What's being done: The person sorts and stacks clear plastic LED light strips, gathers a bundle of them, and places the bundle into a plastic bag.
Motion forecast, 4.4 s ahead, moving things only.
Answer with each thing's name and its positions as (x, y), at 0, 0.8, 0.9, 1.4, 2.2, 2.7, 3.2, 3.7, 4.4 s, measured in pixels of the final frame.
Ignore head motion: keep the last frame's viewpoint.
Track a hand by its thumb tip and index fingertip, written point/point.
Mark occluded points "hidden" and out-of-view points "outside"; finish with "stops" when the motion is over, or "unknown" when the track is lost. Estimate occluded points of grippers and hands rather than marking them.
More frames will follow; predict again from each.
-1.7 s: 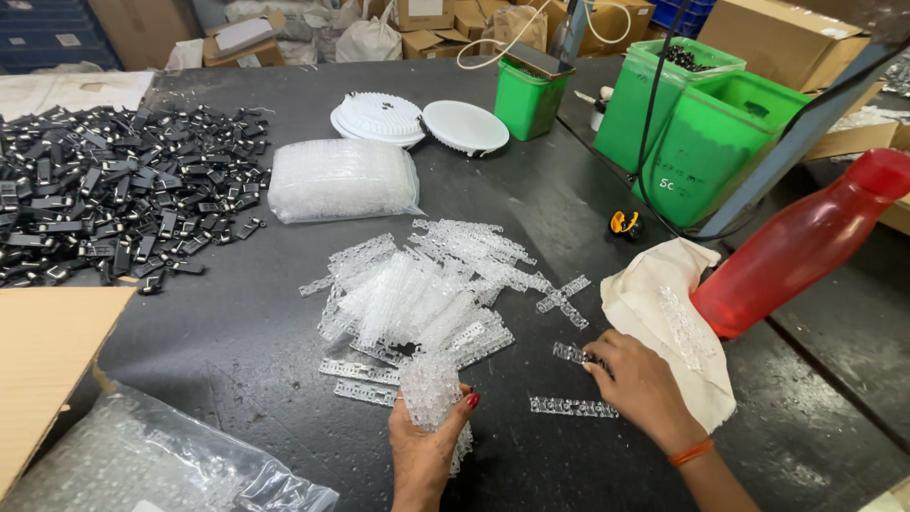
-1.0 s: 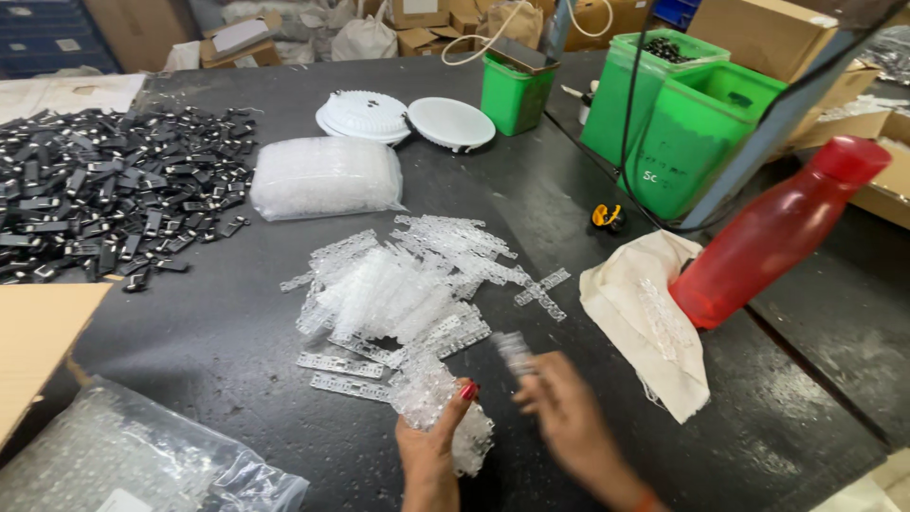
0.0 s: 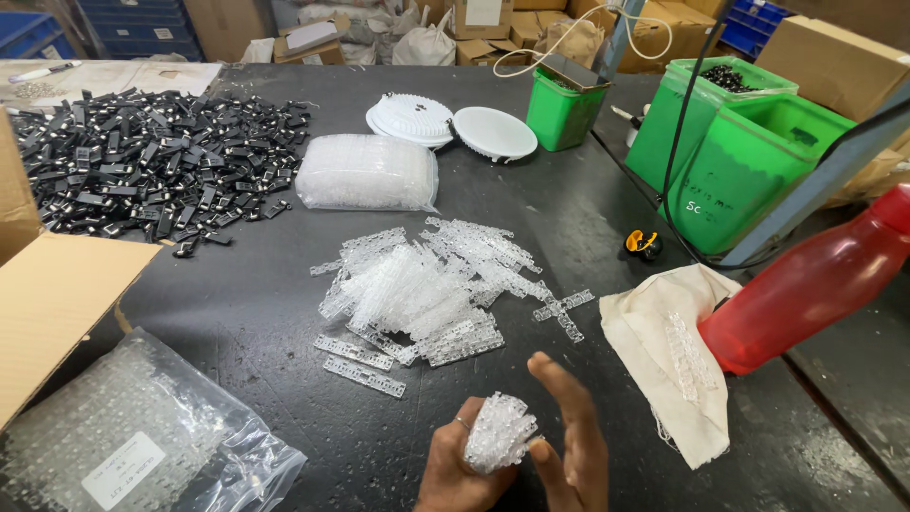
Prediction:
first bundle of clear plastic strips: (498, 432) (536, 445) (543, 453) (493, 402) outside hidden hidden hidden hidden
open labelled plastic bag of strips: (142, 438) (142, 438) (142, 438) (142, 438) outside (74, 500) (98, 499) (111, 509) (140, 474)
left hand: (521, 459)/(512, 409) (530, 448)/(511, 397) (533, 445)/(502, 390) (443, 448)/(387, 386) outside (259, 499)/(253, 481) outside/(258, 502) outside outside
right hand: (530, 434)/(540, 372) (467, 458)/(517, 367) (474, 436)/(523, 357) (448, 366)/(490, 312) outside/(242, 484) outside/(212, 481) outside outside outside

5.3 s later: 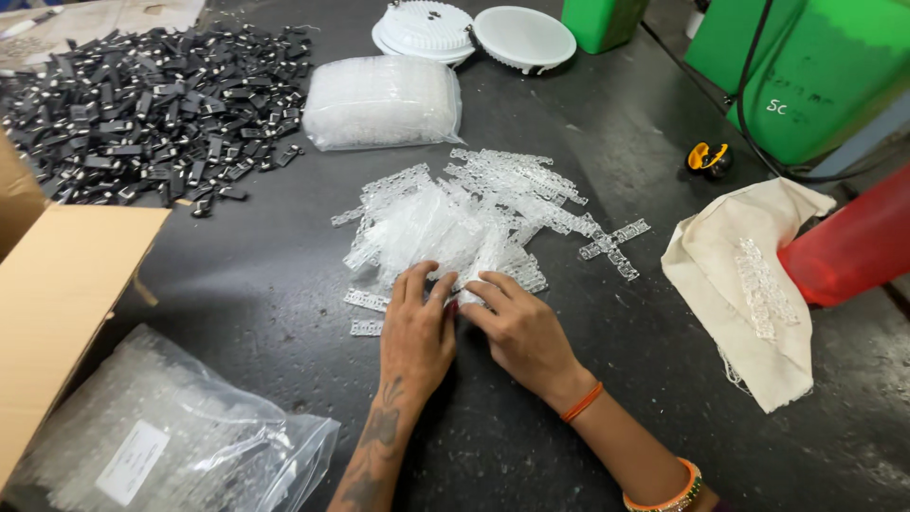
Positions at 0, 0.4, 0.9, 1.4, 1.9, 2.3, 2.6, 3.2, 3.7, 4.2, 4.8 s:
second bundle of clear plastic strips: hidden (453, 299) (480, 300) (460, 300) (434, 319) (456, 329) (450, 339) (415, 359) (415, 367) (412, 369) (428, 372)
clear plastic strip: hidden hidden hidden (497, 349) (501, 302) (501, 307) (501, 311) (501, 319) (493, 340) hidden hidden
left hand: (450, 307)/(450, 273) (449, 309)/(451, 291) (488, 326)/(472, 289) (456, 309)/(453, 284) (431, 297)/(437, 287) (443, 308)/(454, 292) (414, 325)/(443, 300) (387, 329)/(404, 319) (390, 331)/(409, 314) (396, 331)/(411, 319) (418, 334)/(423, 322)
right hand: (488, 318)/(466, 305) (496, 291)/(478, 272) (488, 290)/(476, 270) (517, 313)/(494, 301) (505, 307)/(500, 293) (461, 337)/(461, 317) (464, 327)/(456, 321) (528, 315)/(530, 300) (510, 346)/(507, 327) (520, 294)/(487, 269) (517, 295)/(497, 277)

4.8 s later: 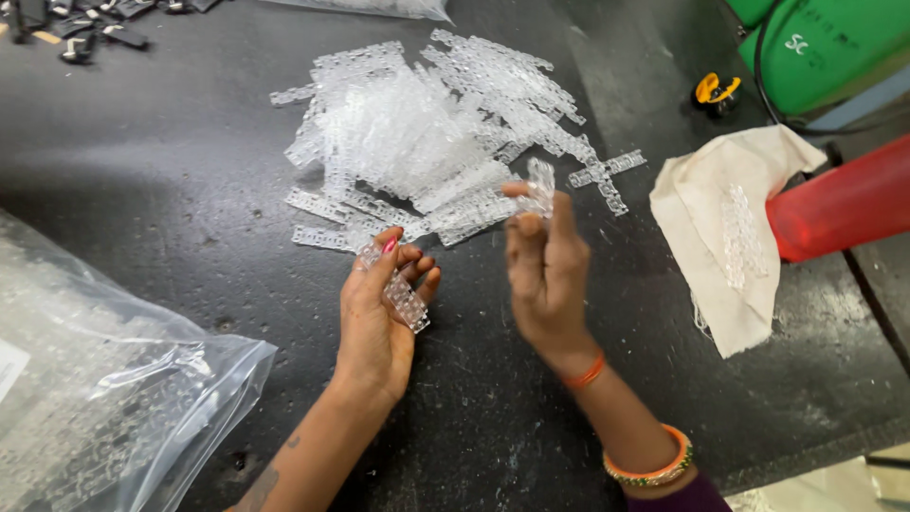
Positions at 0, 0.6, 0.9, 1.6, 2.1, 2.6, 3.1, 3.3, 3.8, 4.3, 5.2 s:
second bundle of clear plastic strips: (398, 290) (371, 253) (332, 265) (379, 281) (423, 284) (362, 268) (379, 275) (377, 275) (377, 284) (376, 285) (350, 273)
left hand: (390, 246)/(397, 231) (380, 259)/(416, 250) (311, 228)/(334, 225) (380, 246)/(393, 250) (453, 274)/(461, 277) (334, 218)/(365, 232) (396, 250)/(396, 237) (396, 246)/(394, 248) (384, 241)/(386, 252) (390, 250)/(386, 243) (357, 242)/(350, 236)
right hand: (526, 215)/(499, 188) (402, 289)/(392, 241) (478, 242)/(438, 195) (545, 227)/(540, 207) (492, 263)/(490, 250) (488, 288)/(478, 258) (508, 245)/(506, 237) (530, 223)/(526, 207) (501, 260)/(507, 242) (490, 248)/(492, 226) (476, 262)/(466, 237)

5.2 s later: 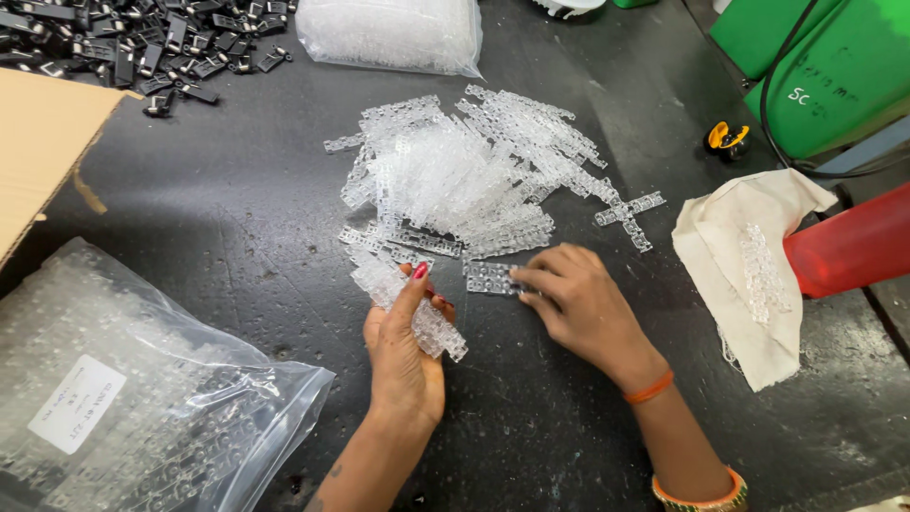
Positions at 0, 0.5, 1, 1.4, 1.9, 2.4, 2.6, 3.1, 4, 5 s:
second bundle of clear plastic strips: (409, 306) (422, 312) (453, 311) (403, 312) (385, 309) (398, 341) (404, 343) (417, 353) (408, 342) (425, 366)
left hand: (418, 278)/(409, 273) (437, 285)/(421, 277) (464, 298)/(449, 280) (411, 271)/(404, 273) (392, 268)/(387, 272) (416, 309)/(412, 309) (422, 312)/(418, 312) (434, 323)/(429, 316) (449, 332)/(439, 314) (453, 338)/(435, 314)
right hand: (521, 298)/(512, 274) (525, 318)/(523, 280) (500, 328)/(499, 280) (514, 263)/(500, 217) (547, 341)/(538, 301) (548, 340)/(556, 321) (541, 348)/(537, 320) (579, 315)/(572, 282) (441, 396)/(446, 362) (476, 379)/(474, 359)

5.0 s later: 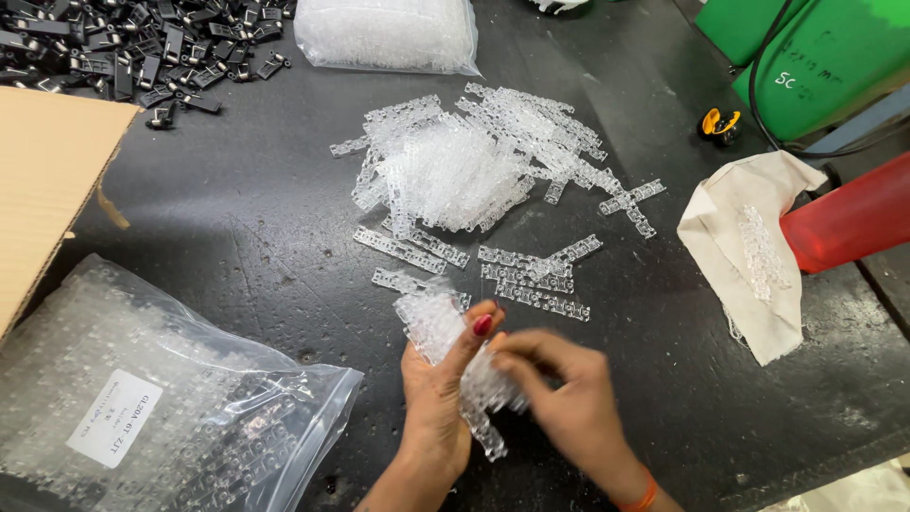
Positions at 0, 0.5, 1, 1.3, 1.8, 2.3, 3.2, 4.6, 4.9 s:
second bundle of clear plastic strips: (452, 356) (411, 337) (418, 341) (424, 342) (425, 339) (446, 348) (392, 322) (370, 314) (389, 316)
clear plastic strip: (400, 250) (400, 250) (400, 250) (400, 250) (400, 250) (400, 250) (400, 250) (512, 288) (558, 291)
clear plastic strip: (567, 256) (567, 256) (567, 256) (567, 256) (567, 256) (567, 256) (499, 244) hidden hidden
left hand: (480, 326)/(456, 305) (421, 298)/(400, 301) (425, 301)/(413, 298) (433, 300)/(421, 300) (435, 302)/(421, 298) (477, 321)/(464, 307) (413, 293)/(388, 284) (373, 283)/(377, 275) (394, 289)/(386, 279)
right hand: (503, 365)/(498, 346) (554, 351)/(554, 331) (552, 344)/(551, 301) (557, 341)/(553, 318) (558, 353)/(566, 305) (519, 354)/(514, 314) (528, 250)/(516, 228) (527, 321)/(526, 282) (567, 300)/(564, 285)

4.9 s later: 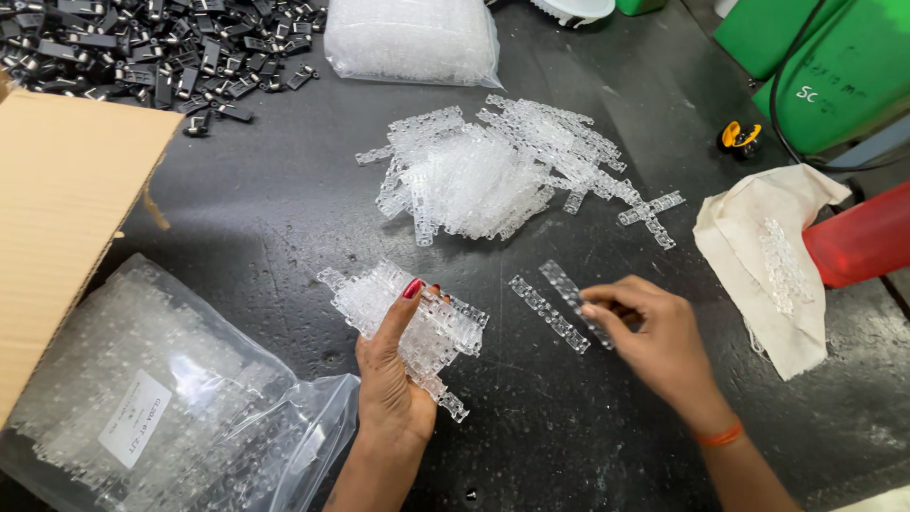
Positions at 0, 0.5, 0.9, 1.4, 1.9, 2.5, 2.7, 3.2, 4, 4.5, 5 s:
second bundle of clear plastic strips: (409, 323) (422, 333) (466, 342) (369, 309) (573, 352) (575, 344) (574, 338) (576, 337) hidden hidden (640, 341)
clear plastic strip: (576, 303) (544, 310) hidden hidden hidden hidden hidden hidden hidden hidden hidden
left hand: (415, 297)/(407, 287) (444, 310)/(396, 320) (508, 334)/(479, 305) (385, 297)/(362, 281) (585, 370)/(557, 300) (590, 366)/(575, 309) (587, 357)/(569, 318) (573, 370)/(556, 295) (592, 286)/(572, 294) (607, 287)/(581, 280) (646, 363)/(633, 324)
right hand: (586, 312)/(583, 296) (544, 322)/(552, 303) (516, 353)/(514, 337) (478, 359)/(463, 322) (588, 368)/(566, 275) (569, 317)/(556, 305) (554, 333)/(556, 303) (575, 296)/(581, 272) (602, 299)/(586, 303) (618, 297)/(604, 281) (771, 320)/(704, 245)

